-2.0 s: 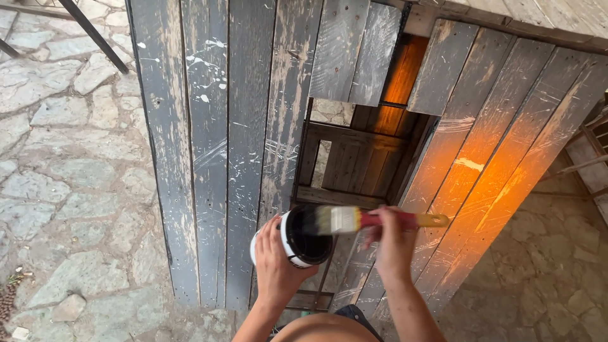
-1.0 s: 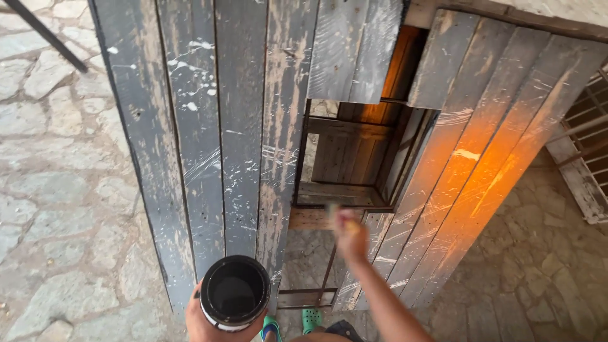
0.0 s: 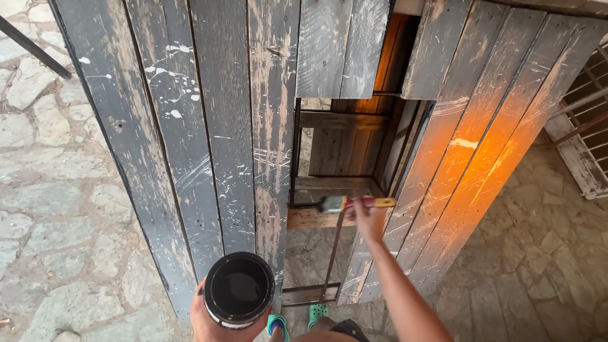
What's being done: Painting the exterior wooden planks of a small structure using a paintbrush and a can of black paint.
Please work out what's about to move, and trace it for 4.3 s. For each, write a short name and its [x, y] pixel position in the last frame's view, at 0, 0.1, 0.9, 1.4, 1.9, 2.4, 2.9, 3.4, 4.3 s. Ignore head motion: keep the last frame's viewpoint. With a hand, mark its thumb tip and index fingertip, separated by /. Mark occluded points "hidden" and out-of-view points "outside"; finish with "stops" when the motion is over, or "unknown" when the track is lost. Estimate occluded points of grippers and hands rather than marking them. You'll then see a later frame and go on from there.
white can of black paint: [238, 290] [237, 293] [262, 286] [267, 292] [274, 292] [280, 284] [276, 279] [275, 274] [268, 282]
paintbrush with red and yellow handle: [355, 203] [373, 201] [370, 209] [361, 218] [359, 230] [387, 229] [404, 223] [392, 223] [384, 186]
left hand: [269, 311]/[213, 275] [269, 312]/[221, 276] [294, 303]/[249, 269] [299, 304]/[248, 277] [307, 307]/[249, 281] [311, 301]/[258, 270] [307, 295]/[263, 262] [305, 294]/[260, 256] [298, 302]/[246, 264]
right hand: [358, 198]/[353, 201] [373, 194]/[369, 199] [367, 214]/[363, 209] [362, 225]/[353, 218] [358, 237]/[353, 226] [380, 227]/[380, 222] [397, 223]/[395, 219] [383, 222]/[383, 217] [374, 188]/[373, 192]

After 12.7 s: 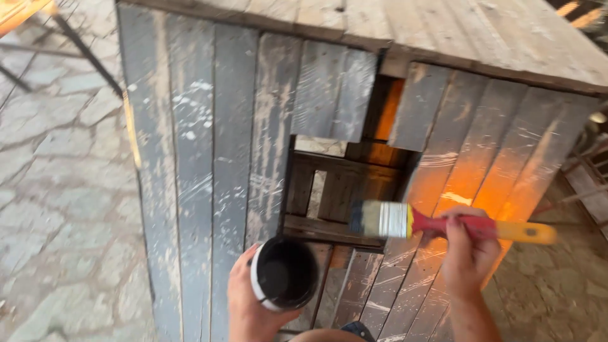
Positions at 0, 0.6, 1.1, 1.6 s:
white can of black paint: [283, 274] [282, 267] [285, 261] [297, 256]
paintbrush with red and yellow handle: [442, 225] [339, 246] [376, 237] [406, 241]
left hand: [302, 301]/[258, 249] [314, 285]/[271, 246] [315, 280]/[265, 240] [322, 279]/[276, 236]
right hand: [449, 218]/[442, 218] [324, 248]/[328, 249] [386, 227]/[378, 230] [412, 233]/[404, 235]

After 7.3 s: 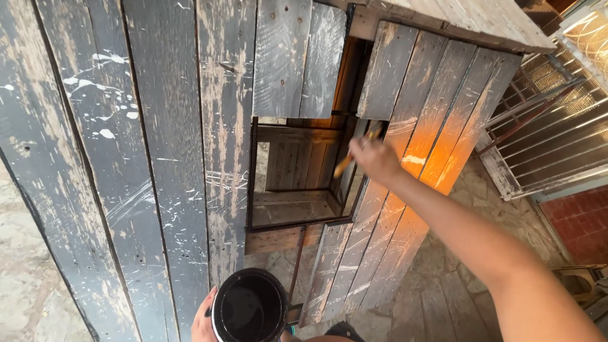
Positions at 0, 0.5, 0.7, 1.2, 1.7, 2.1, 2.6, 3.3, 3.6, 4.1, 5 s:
white can of black paint: hidden [249, 310] [249, 311] [263, 300] [268, 297] [264, 299] [264, 291] [277, 281] [279, 276] [275, 288] [264, 289]
paintbrush with red and yellow handle: [354, 155] [366, 158] [349, 197] [396, 222] [341, 291] [328, 292] [372, 258] [351, 273] [384, 261] [359, 229] [346, 206]
right hand: [355, 153]/[357, 149] [360, 153]/[366, 153] [349, 193]/[350, 188] [382, 214]/[379, 219] [317, 289]/[329, 296] [301, 293]/[314, 296] [368, 254]/[361, 256] [348, 269]/[343, 275] [388, 257]/[379, 250] [351, 231]/[351, 222] [341, 207]/[341, 206]

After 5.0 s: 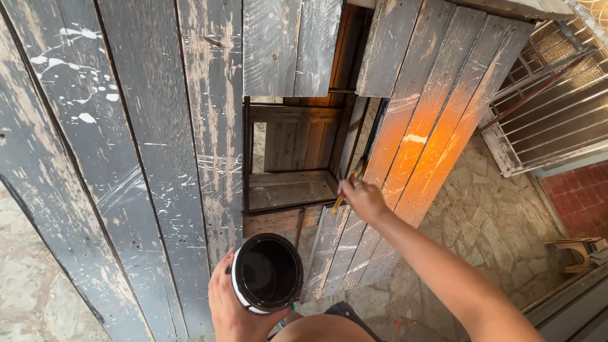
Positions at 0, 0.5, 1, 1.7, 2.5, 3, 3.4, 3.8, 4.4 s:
white can of black paint: [266, 274] [266, 275] [262, 279] [261, 291] [252, 303] [238, 315] [238, 319] [234, 317] [242, 314]
paintbrush with red and yellow handle: [347, 187] [350, 164] [361, 129] [339, 176] [323, 160] [320, 174] [319, 195] [340, 136] [350, 133]
left hand: [292, 297]/[232, 258] [289, 298]/[233, 260] [286, 300]/[228, 264] [285, 315]/[229, 274] [279, 323]/[217, 289] [262, 340]/[221, 290] outside/[218, 293] outside/[212, 292] outside/[224, 290]
right hand: [342, 189]/[342, 188] [343, 163]/[347, 161] [356, 136]/[356, 135] [334, 176]/[340, 176] [325, 157]/[335, 171] [331, 176]/[330, 172] [326, 196]/[324, 187] [339, 145]/[345, 143] [347, 139]/[355, 140]

